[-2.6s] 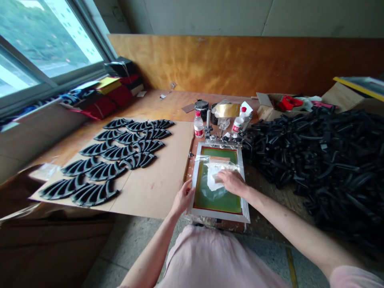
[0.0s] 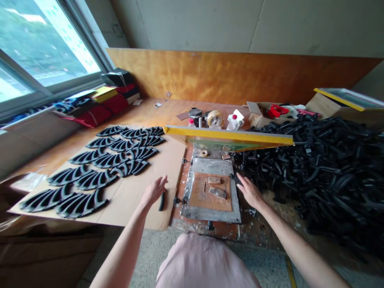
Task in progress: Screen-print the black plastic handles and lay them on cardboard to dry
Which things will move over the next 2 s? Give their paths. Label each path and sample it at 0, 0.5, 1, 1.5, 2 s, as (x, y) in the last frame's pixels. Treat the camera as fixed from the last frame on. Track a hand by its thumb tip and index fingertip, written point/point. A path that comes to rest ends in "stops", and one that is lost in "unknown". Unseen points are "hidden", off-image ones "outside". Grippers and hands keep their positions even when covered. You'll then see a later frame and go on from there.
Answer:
screen-printing frame with green mesh: (226, 142) (229, 139) (218, 181) (213, 187) (212, 186)
wooden squeegee: hidden hidden (212, 155) (209, 168) (209, 171)
right hand: (241, 185)/(237, 175) (219, 189)/(209, 183) (238, 176)/(233, 173) (211, 173)/(212, 169) (207, 179)/(209, 175)

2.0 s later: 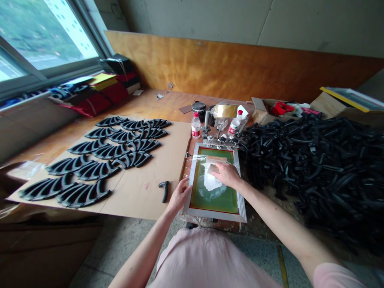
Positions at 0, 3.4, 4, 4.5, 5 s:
screen-printing frame with green mesh: (214, 181) (219, 179) (214, 181) (213, 181) (224, 157)
wooden squeegee: (217, 165) (221, 150) (221, 184) (218, 179) (223, 136)
left hand: (192, 186)/(190, 179) (186, 171)/(191, 170) (192, 185)/(189, 178) (192, 185)/(190, 179) (185, 147)/(192, 149)

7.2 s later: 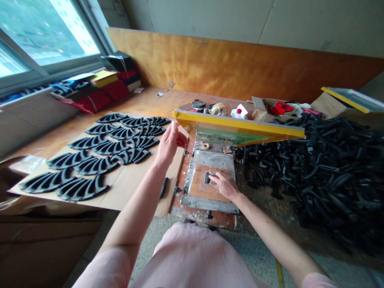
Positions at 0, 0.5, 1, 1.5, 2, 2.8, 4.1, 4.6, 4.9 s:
screen-printing frame with green mesh: (234, 132) (213, 179) (212, 179) (212, 179) (229, 145) (241, 134) (212, 178) stops
wooden squeegee: (219, 133) (219, 133) (214, 181) (214, 173) (220, 128) hidden (215, 158) (213, 170) (213, 181)
black plastic handle: (211, 178) hidden hidden hidden (215, 179) (133, 203) (141, 194) stops
left hand: (176, 124)/(186, 128) (186, 180)/(187, 175) (187, 183)/(186, 177) (187, 183)/(186, 177) (178, 134)/(189, 135) (144, 194)/(147, 203) (188, 185)/(184, 176) (187, 185)/(186, 180) (187, 185)/(186, 180)
right hand: (218, 182)/(209, 177) (240, 159)/(240, 153) (221, 183)/(213, 183) (215, 180)/(210, 175) (232, 160)/(234, 164) (253, 176)/(256, 171) (221, 159)/(223, 149) (218, 179)/(212, 179) (216, 183)/(209, 181)

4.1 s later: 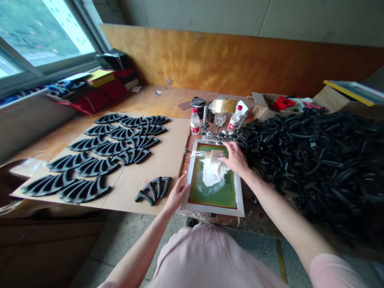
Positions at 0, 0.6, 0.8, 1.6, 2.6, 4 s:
screen-printing frame with green mesh: (214, 177) (213, 177) (213, 177) (234, 131) (240, 130) (240, 130)
wooden squeegee: (217, 157) (216, 170) (216, 180) hidden hidden hidden
black plastic handle: (166, 185) (166, 185) (166, 185) (166, 185) (166, 185) (138, 173)
black plastic handle: (158, 186) (158, 186) (158, 186) (158, 186) (158, 186) (128, 172)
black plastic handle: (151, 190) (151, 190) (151, 190) (151, 190) (151, 190) (121, 170)
black plastic handle: (143, 196) (143, 196) (143, 196) (143, 196) (143, 196) (114, 172)
black plastic handle: hidden hidden hidden (215, 176) (137, 201) (108, 176)
left hand: (190, 184)/(186, 176) (189, 184)/(188, 179) (189, 185)/(187, 179) (187, 138)/(193, 140) (146, 198)/(148, 206) (134, 183)/(131, 176)
right hand: (223, 158)/(224, 147) (220, 177)/(214, 178) (218, 182)/(211, 179) (220, 177)/(223, 177) unknown

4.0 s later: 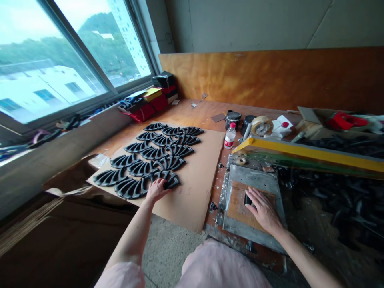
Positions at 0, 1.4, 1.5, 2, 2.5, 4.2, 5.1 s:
screen-printing frame with green mesh: (303, 158) (254, 201) (254, 201) (256, 203) (293, 161) (259, 199) (252, 199)
wooden squeegee: hidden (269, 205) (274, 212) (270, 187) (283, 144) (283, 144) (269, 191)
black plastic handle: (163, 177) (171, 182) stops
black plastic handle: (157, 177) (165, 182) stops
black plastic handle: (151, 179) (159, 184) stops
black plastic handle: (250, 201) hidden hidden hidden (219, 212) stops
left hand: (170, 189)/(167, 182) (229, 198)/(224, 189) (229, 199)/(224, 189) (232, 198)/(226, 188) (235, 148)/(242, 151) (230, 192)/(231, 191) (229, 204)/(224, 195)
right hand: (247, 205)/(245, 191) (263, 205)/(257, 206) (266, 210)/(261, 212) (258, 198)/(254, 190) (286, 186)/(287, 190) (296, 193)/(290, 191) (264, 195)/(259, 192)

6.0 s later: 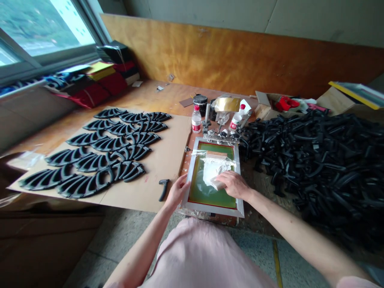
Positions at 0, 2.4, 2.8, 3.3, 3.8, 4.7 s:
screen-printing frame with green mesh: (213, 176) (220, 172) (214, 176) (213, 175) (214, 176) (237, 128)
wooden squeegee: (218, 182) (216, 145) (214, 162) (215, 170) (215, 181) hidden
left hand: (191, 182)/(189, 176) (184, 166)/(189, 166) (190, 182)/(188, 176) (189, 182)/(189, 178) (189, 182)/(189, 178) (202, 156)/(206, 159)

